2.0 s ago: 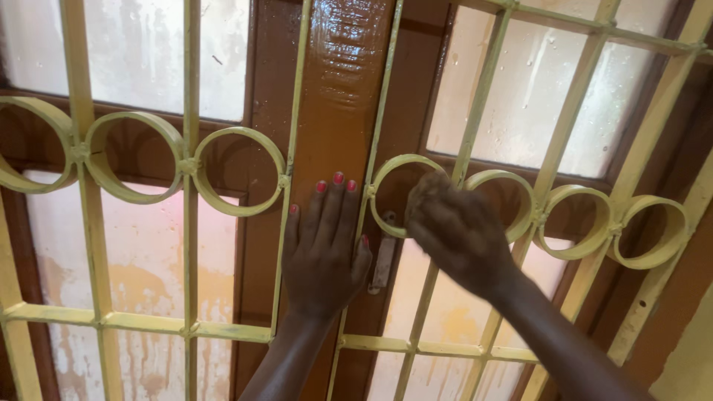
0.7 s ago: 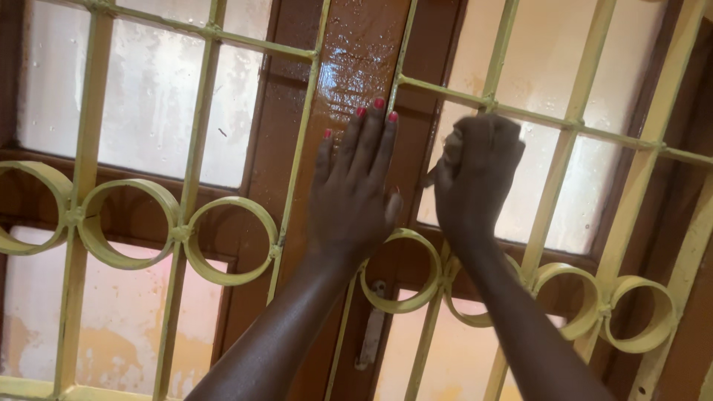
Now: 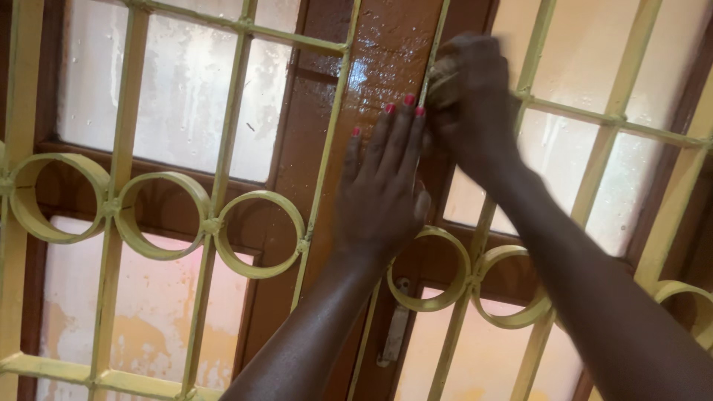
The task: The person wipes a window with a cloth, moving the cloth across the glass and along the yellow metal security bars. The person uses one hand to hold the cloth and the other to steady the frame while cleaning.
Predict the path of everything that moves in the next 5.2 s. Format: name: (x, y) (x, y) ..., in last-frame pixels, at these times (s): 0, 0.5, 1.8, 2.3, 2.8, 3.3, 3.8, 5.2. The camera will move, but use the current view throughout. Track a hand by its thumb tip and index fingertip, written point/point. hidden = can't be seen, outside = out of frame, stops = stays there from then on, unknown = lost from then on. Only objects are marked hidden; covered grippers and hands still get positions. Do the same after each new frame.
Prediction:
brown cleaning cloth: (448, 80) (466, 91) (621, 100) (598, 193) (620, 154) (638, 234) outside outside
left hand: (413, 186)/(413, 111) (414, 187)/(413, 112) (565, 137)/(553, 67) (539, 196)/(538, 130) (540, 209)/(528, 146) (578, 221)/(570, 157) (637, 225)/(631, 161) (612, 175)/(641, 106)
right hand: (441, 106)/(442, 53) (467, 114)/(471, 70) (604, 131)/(615, 98) (575, 215)/(593, 179) (614, 146)/(636, 112) (606, 264)/(631, 226) (690, 194)/(706, 179) outside

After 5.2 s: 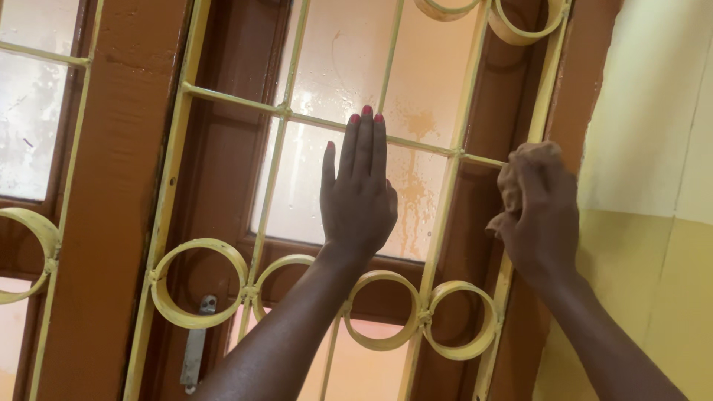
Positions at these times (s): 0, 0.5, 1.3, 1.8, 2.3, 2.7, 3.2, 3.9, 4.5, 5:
brown cleaning cloth: (521, 180) (542, 160) (571, 104) (556, 91) (556, 145) (544, 237) (538, 256) (510, 386) outside outside
left hand: (378, 182)/(373, 118) (501, 188)/(477, 132) (507, 138)/(483, 76) (510, 139)/(483, 80) (502, 155)/(480, 106) (482, 223)/(478, 169) (478, 264)/(461, 213) (457, 346)/(446, 299) outside/(422, 371) outside
right hand: (505, 214)/(517, 158) (511, 170)/(551, 128) (536, 110)/(589, 89) (536, 94)/(583, 57) (534, 150)/(583, 119) (518, 243)/(569, 216) (517, 258)/(572, 229) (501, 385)/(530, 350) outside outside

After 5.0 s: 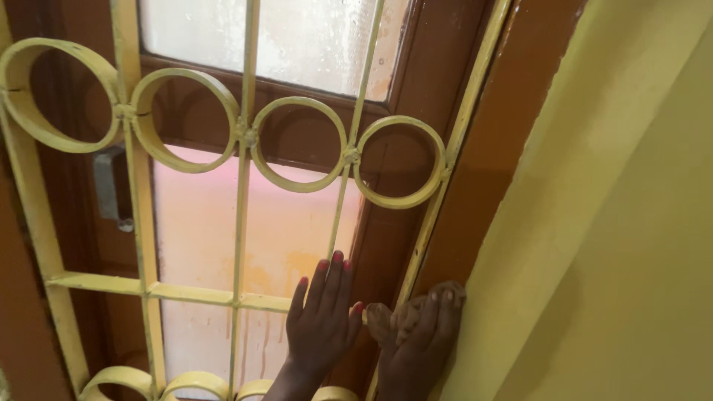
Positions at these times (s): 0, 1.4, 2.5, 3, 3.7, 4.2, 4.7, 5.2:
brown cleaning cloth: (410, 316) (411, 289) (362, 155) (437, 164) outside (324, 158) (255, 79) (293, 157)
left hand: (357, 299)/(345, 260) (351, 307)/(344, 270) (294, 121)/(265, 54) (277, 85)/(241, 6) (275, 86)/(234, 8) (269, 96)/(232, 14) (192, 93)/(169, 19) (198, 114)/(160, 33)
right hand: (392, 309)/(433, 293) (395, 289)/(430, 267) (345, 197)/(335, 153) (415, 174)/(449, 130) (352, 30)/outside (303, 185)/(306, 151) (229, 123)/(228, 72) (293, 199)/(268, 152)

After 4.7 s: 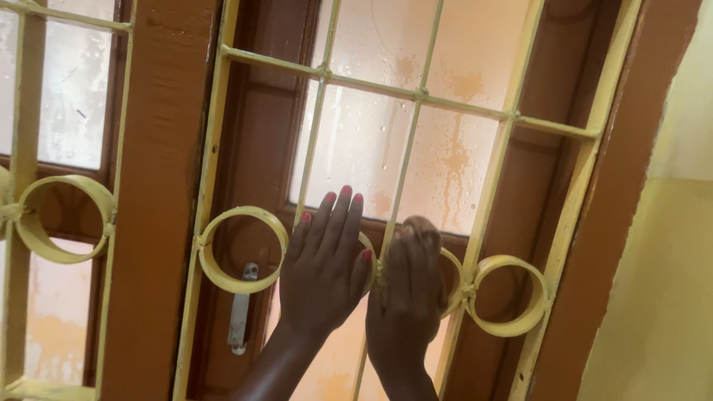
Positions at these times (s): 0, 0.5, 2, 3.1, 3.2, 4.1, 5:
brown cleaning cloth: (414, 236) (437, 294) (373, 236) (359, 278) (353, 267) (304, 117) (236, 280)
left hand: (365, 246)/(354, 196) (360, 259)/(349, 206) (318, 272)/(311, 217) (220, 228)/(187, 171) (221, 227)/(187, 171) (201, 230)/(191, 177) (161, 234)/(148, 178)
right hand: (386, 266)/(398, 234) (433, 329)/(421, 291) (360, 261)/(374, 218) (329, 308)/(310, 289) (333, 300)/(316, 267) (278, 138)/(282, 108) (204, 308)/(188, 273)

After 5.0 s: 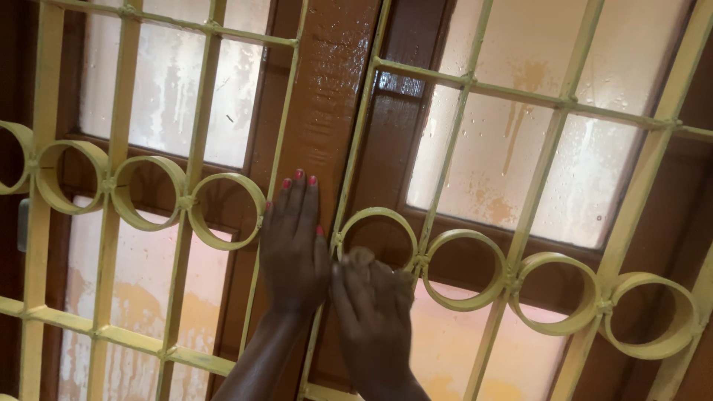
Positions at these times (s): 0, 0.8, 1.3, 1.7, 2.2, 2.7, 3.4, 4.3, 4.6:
brown cleaning cloth: (379, 276) (380, 380) (324, 314) (333, 366) (333, 389) (442, 400) (486, 345) outside outside
left hand: (314, 230)/(309, 178) (304, 328)/(301, 288) (300, 331)/(302, 291) (304, 335)/(304, 295) (303, 342)/(304, 296) (383, 394)/(381, 347) (428, 366)/(410, 313) (505, 392)/(501, 333) (524, 382)/(516, 330)
right hand: (348, 301)/(339, 267) (360, 372)/(359, 343) (319, 331)/(332, 300) (318, 383)/(324, 370) (329, 383)/(326, 377) (416, 379)/(408, 362) (478, 364)/(481, 328) outside/(549, 390) outside/(568, 396)

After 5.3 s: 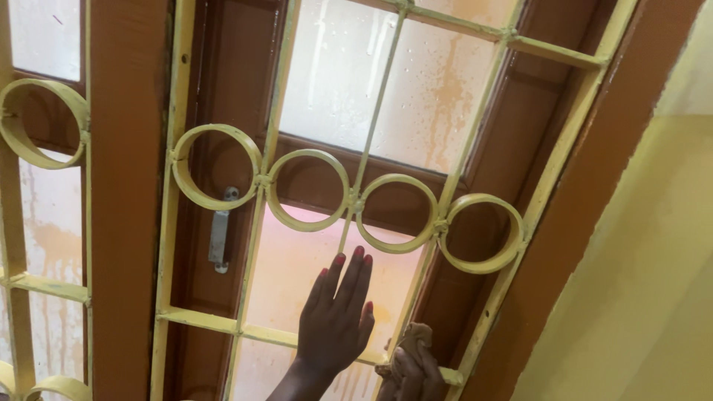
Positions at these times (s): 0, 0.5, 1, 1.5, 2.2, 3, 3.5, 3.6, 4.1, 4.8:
brown cleaning cloth: (412, 345) (495, 321) (497, 296) (491, 202) (466, 175) (448, 191) (478, 183) (479, 183) (495, 192) (486, 234)
left hand: (368, 307)/(364, 260) (367, 304)/(364, 259) (363, 305)/(362, 260) (363, 306)/(374, 264) (360, 314)/(367, 270) (400, 190)/(379, 133) (398, 194)/(387, 139) (400, 194)/(388, 139) (397, 199)/(384, 146) (393, 221)/(378, 165)
right hand: (392, 344)/(389, 329) (476, 333)/(479, 319) (475, 301)/(477, 287) (458, 227)/(483, 208) (447, 208)/(461, 176) (417, 209)/(428, 187) (439, 170)/(449, 140) (440, 186)/(440, 161) (470, 205)/(474, 197) (466, 258)/(481, 226)

